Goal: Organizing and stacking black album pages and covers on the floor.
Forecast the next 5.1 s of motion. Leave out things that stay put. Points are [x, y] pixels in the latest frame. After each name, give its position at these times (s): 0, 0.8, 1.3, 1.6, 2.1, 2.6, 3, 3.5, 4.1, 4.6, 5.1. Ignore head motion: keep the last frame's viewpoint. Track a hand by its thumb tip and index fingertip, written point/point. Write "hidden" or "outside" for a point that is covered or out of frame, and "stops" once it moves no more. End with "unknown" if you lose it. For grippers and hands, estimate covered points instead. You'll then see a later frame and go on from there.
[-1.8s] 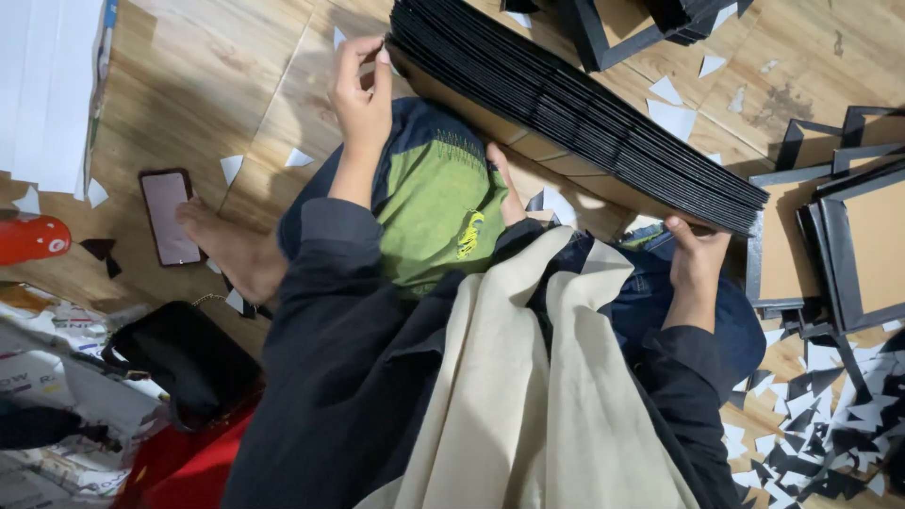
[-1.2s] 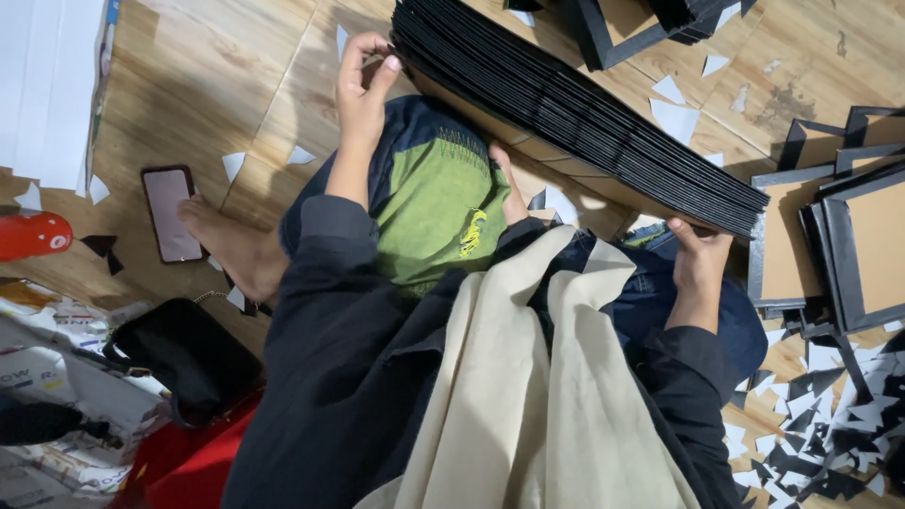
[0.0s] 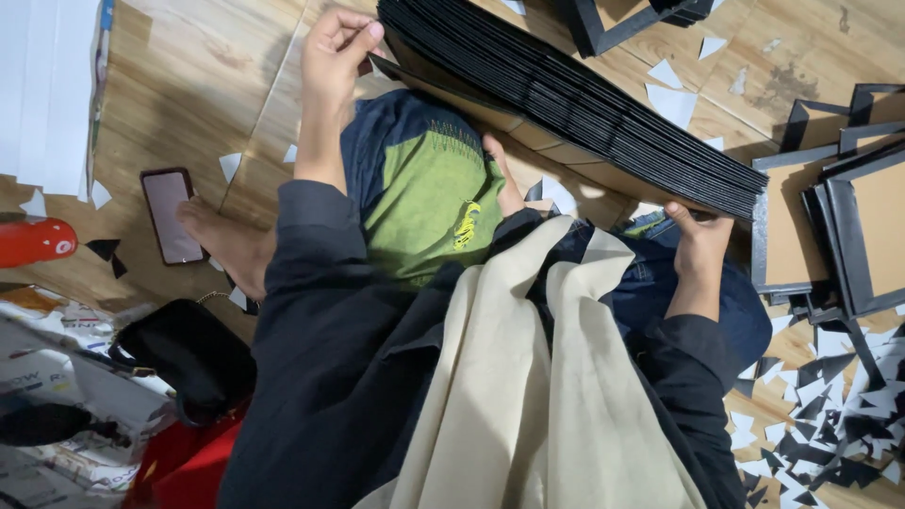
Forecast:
stack of black-edged brown album covers: [563, 107] [565, 114] [563, 102] [573, 102] [569, 104] [570, 97] [574, 111] [572, 104] [575, 105] [571, 101] [585, 104]
left hand: [381, 26]/[372, 31] [373, 39]/[374, 31] [383, 18]/[373, 25] [408, 37]/[384, 36] [392, 19]/[393, 26] [388, 22]/[387, 26] [396, 24]/[391, 41] [383, 39]/[387, 48] [381, 25]/[358, 52] [374, 36]/[356, 45] [411, 55]/[398, 61]
right hand: [668, 201]/[712, 179] [678, 206]/[771, 170] [575, 153]/[576, 90] [518, 117]/[464, 54] [517, 110]/[470, 53] [516, 107]/[468, 56] [522, 108]/[468, 58] [522, 106]/[470, 55] [521, 106]/[472, 55] [486, 81]/[473, 50] [474, 62]/[473, 26]

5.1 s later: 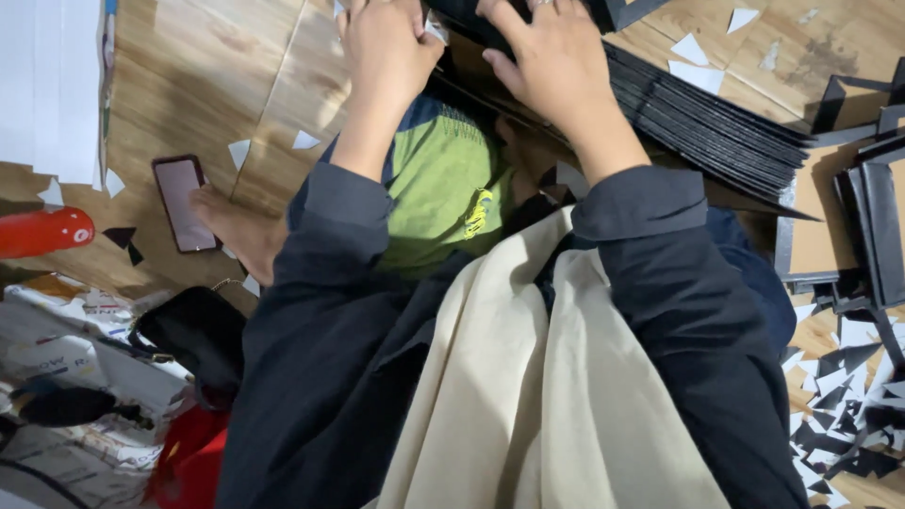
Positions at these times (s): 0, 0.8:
right hand: [491, 44]/[490, 5] [481, 52]/outside

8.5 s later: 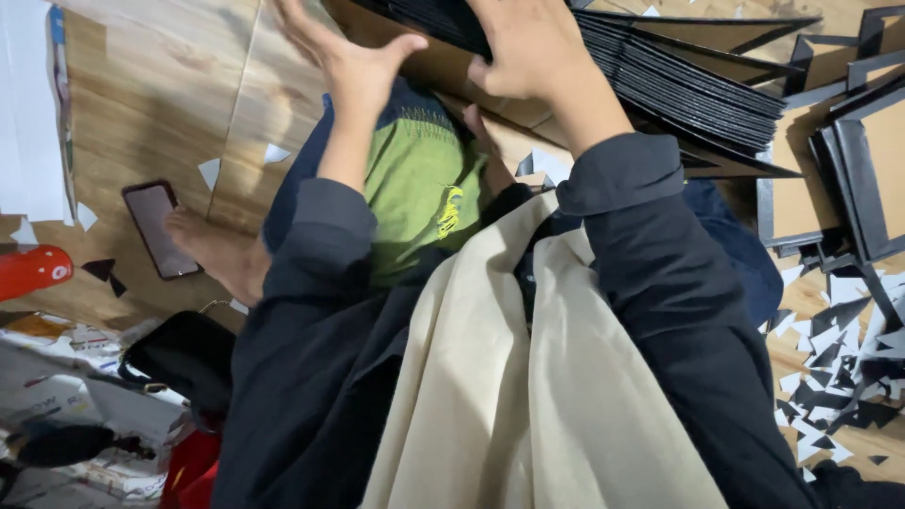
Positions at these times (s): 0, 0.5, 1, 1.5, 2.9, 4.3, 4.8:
stack of black-edged brown album covers: [573, 64] [569, 69] [576, 62] [568, 55] [558, 68] [561, 56] outside
left hand: [426, 37]/outside [432, 46]/outside [413, 31]/outside [397, 43]/outside [415, 77]/[394, 65] [426, 58]/[373, 51] outside

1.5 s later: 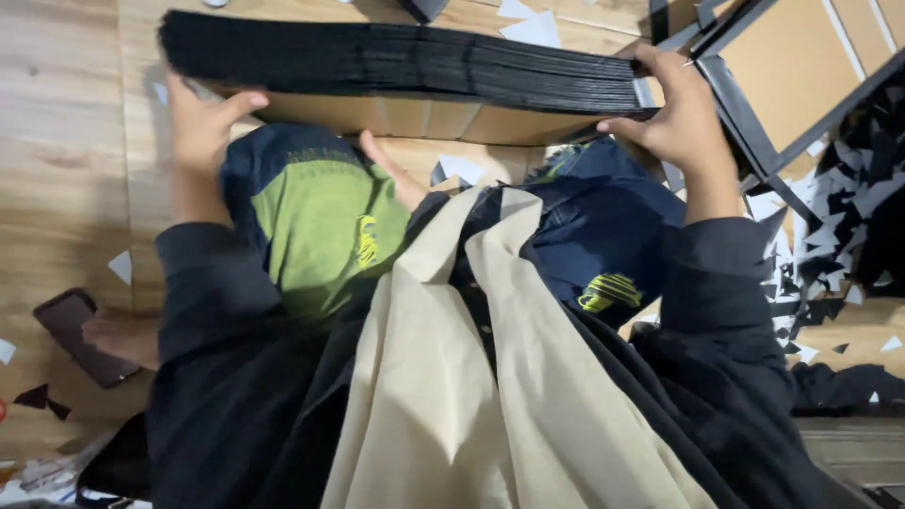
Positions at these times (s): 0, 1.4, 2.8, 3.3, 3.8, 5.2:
stack of black-edged brown album covers: [410, 78] [418, 85] [413, 69] outside outside outside
left hand: [265, 97]/[183, 38] [293, 124]/[272, 116] [299, 103]/[243, 110] [222, 59]/[208, 60] unknown
right hand: [598, 126]/[625, 56] [546, 141]/[551, 122] [543, 137]/[563, 103] [605, 116]/[634, 97] outside [463, 15]/outside

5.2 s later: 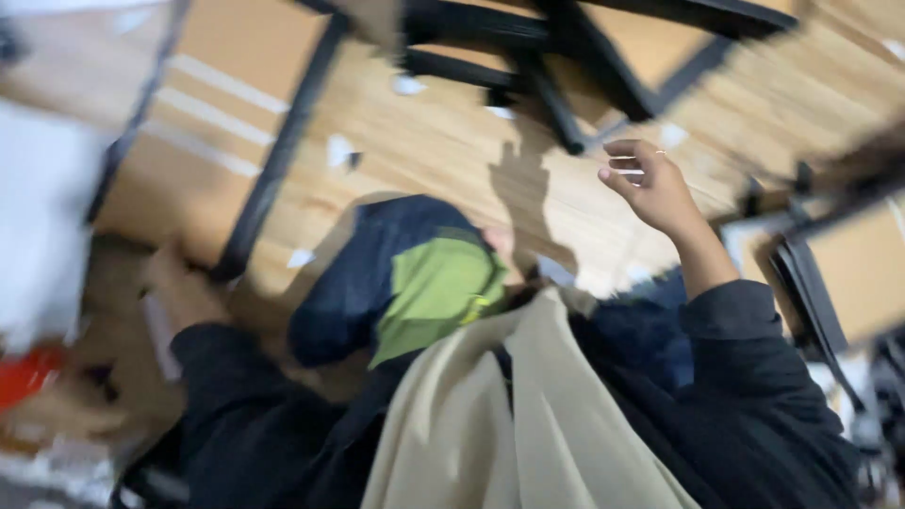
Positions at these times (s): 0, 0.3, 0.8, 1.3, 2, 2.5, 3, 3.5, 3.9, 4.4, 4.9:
stack of black-edged brown album covers: [212, 120] [254, 130] [234, 133] stops
stack of black-edged brown album covers: [855, 276] [855, 276] [861, 274] outside [832, 271] [801, 299] [857, 309] [706, 271] [677, 253] [735, 269] [673, 227]
left hand: [200, 260]/[191, 239] [225, 254]/[196, 245] [652, 341]/[663, 313] outside [583, 303]/[589, 291] [603, 332]/[585, 329] [579, 240]/[574, 240] [650, 194]/[636, 167] [621, 227]/[586, 188] [695, 238]/[708, 176] [608, 230]/[647, 179]
right hand: [608, 173]/[615, 149] [842, 298]/[851, 290] [823, 326]/[822, 339] [814, 323]/[816, 330] [786, 308]/[788, 321] [790, 305]/[791, 329] [854, 302]/[812, 285] [627, 305]/[596, 298] [614, 340]/[599, 337] [594, 337]/[577, 335] [592, 299]/[574, 270]

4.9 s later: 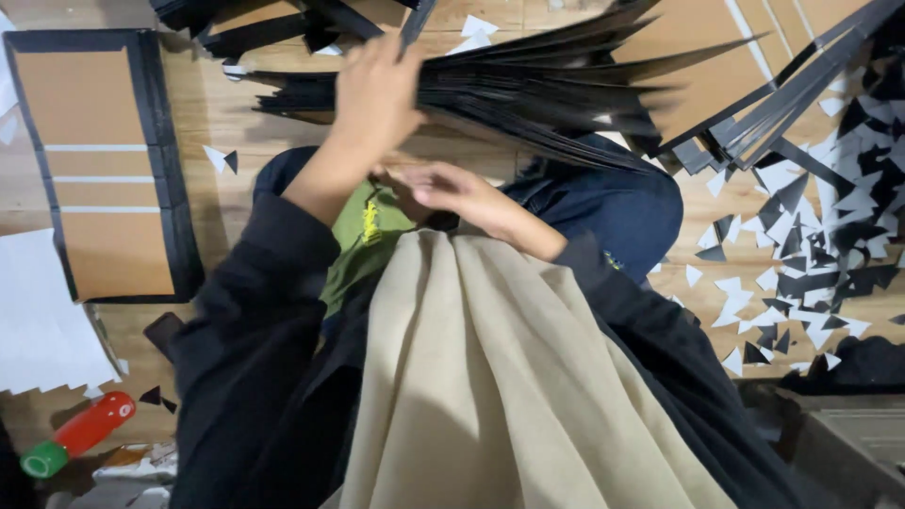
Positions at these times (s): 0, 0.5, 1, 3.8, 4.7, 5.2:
stack of black-edged brown album covers: [467, 92] [447, 70] [441, 93] [448, 128] [428, 123] [391, 132]
left hand: [422, 122]/[419, 55] [440, 107]/[426, 20] [444, 114]/[434, 45] [376, 73]/[392, 77] [382, 96]/[377, 93] [217, 102]/[259, 71]
right hand: [417, 196]/[404, 174] [492, 122]/[495, 67] [468, 128]/[470, 71] [491, 156]/[486, 128] [478, 152]/[488, 93] [497, 167]/[539, 103]

